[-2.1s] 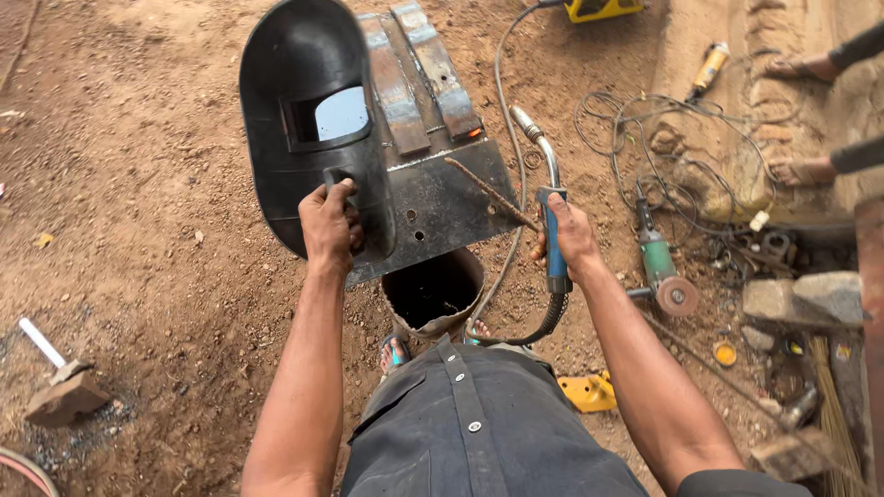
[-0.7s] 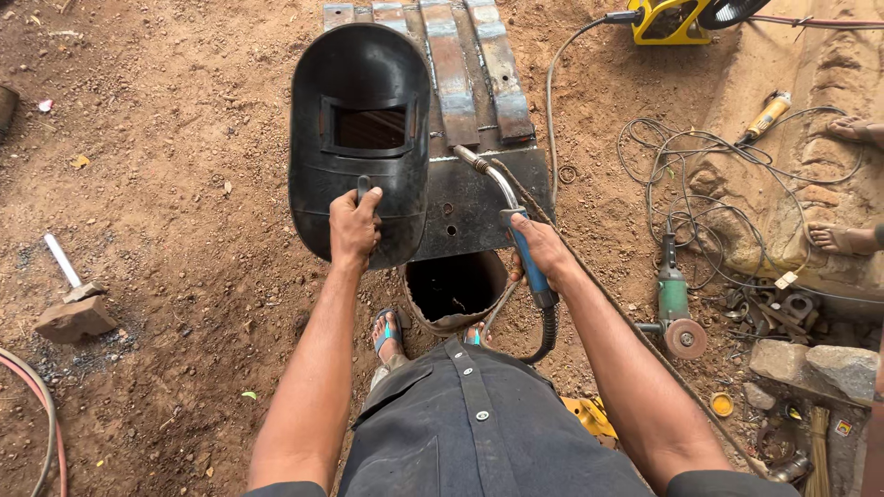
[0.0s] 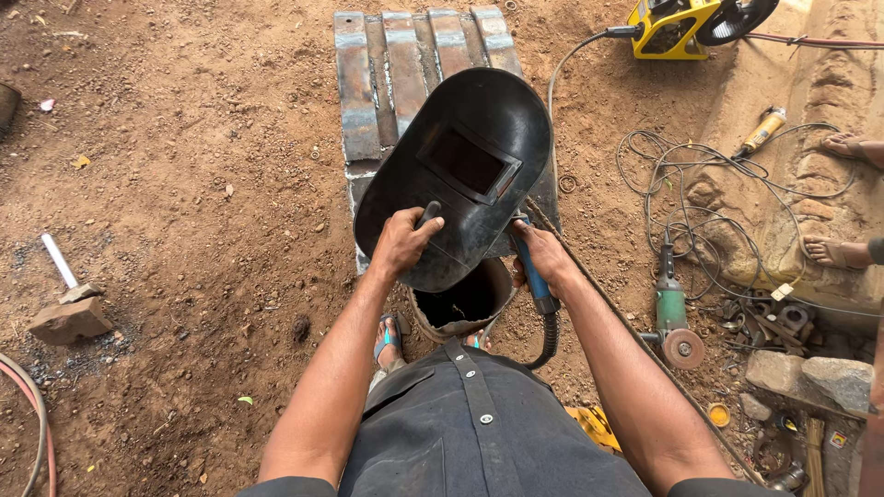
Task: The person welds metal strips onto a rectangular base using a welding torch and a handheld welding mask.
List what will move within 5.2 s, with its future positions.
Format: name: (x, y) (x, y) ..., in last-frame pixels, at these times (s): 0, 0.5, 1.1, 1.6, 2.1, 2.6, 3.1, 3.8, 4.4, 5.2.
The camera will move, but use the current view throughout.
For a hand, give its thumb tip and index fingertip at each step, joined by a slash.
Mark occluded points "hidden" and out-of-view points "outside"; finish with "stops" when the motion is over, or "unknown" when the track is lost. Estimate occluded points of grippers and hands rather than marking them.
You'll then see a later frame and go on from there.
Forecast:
black handheld welding mask: (456, 177) (412, 145) (453, 164) (468, 171) stops
left hand: (441, 220)/(428, 237) (414, 193)/(413, 211) (440, 209)/(433, 224) (451, 216)/(436, 235) stops

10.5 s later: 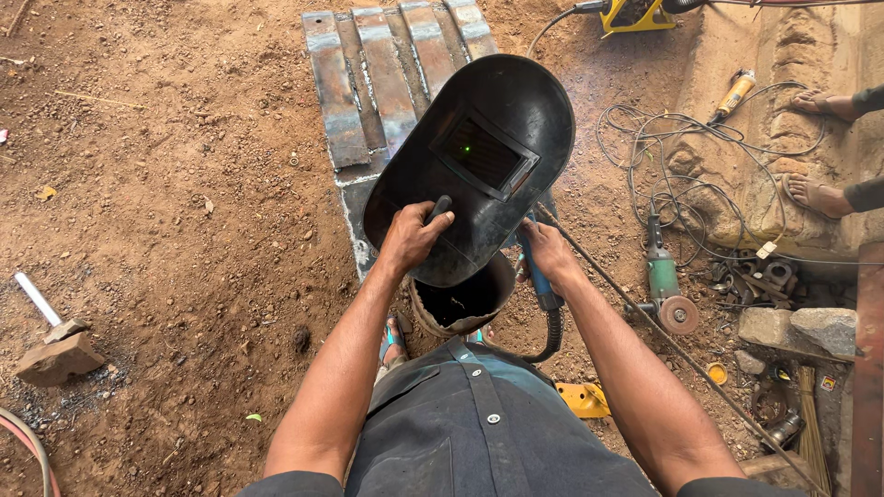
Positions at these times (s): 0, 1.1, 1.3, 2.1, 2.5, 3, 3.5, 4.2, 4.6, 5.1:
black handheld welding mask: (470, 168) (469, 169) (467, 166) (454, 156) (455, 154) (456, 156) (460, 157) stops
blue-handled welding torch: (530, 253) (527, 253) (523, 251) (511, 247) stops
left hand: (451, 215)/(441, 226) (451, 214)/(441, 225) (448, 211)/(439, 221) (434, 204)/(426, 213) (434, 202)/(428, 210) (437, 202)/(430, 205) (439, 201)/(432, 204) (440, 203)/(431, 211) stops
right hand: (524, 214)/(519, 240) (523, 218)/(516, 242) (520, 216)/(514, 240) (506, 211)/(502, 235) (505, 208)/(500, 234) (508, 209)/(502, 234) (509, 210)/(503, 236) stops

